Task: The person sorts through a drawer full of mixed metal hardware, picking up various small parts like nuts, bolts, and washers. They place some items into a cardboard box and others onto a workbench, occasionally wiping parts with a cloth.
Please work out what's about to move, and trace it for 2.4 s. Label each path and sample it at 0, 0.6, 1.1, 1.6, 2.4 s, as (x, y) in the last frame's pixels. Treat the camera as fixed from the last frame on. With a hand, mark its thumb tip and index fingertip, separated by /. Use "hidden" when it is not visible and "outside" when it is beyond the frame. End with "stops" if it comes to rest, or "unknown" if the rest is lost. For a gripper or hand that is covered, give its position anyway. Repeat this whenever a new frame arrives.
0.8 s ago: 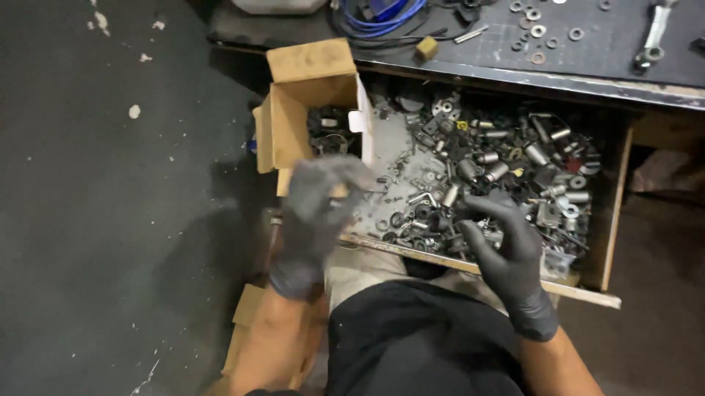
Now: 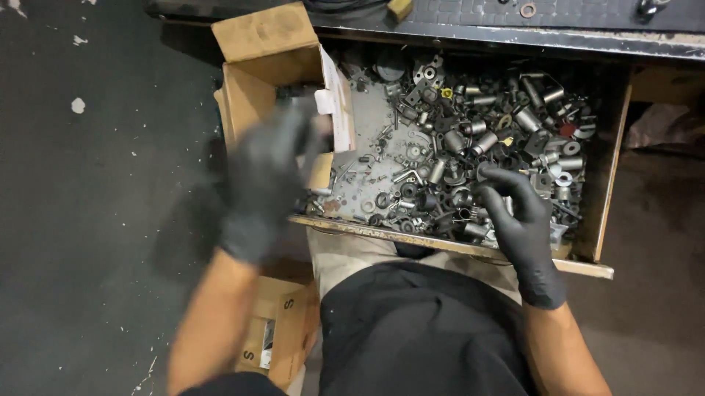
left hand: (325, 131)/(323, 109) (365, 200)/(370, 192) (371, 172)/(372, 166) (401, 186)/(391, 166) (397, 186)/(395, 181)
right hand: (484, 188)/(483, 172) (409, 196)/(403, 171) (433, 193)/(432, 184) (407, 200)/(404, 183) outside

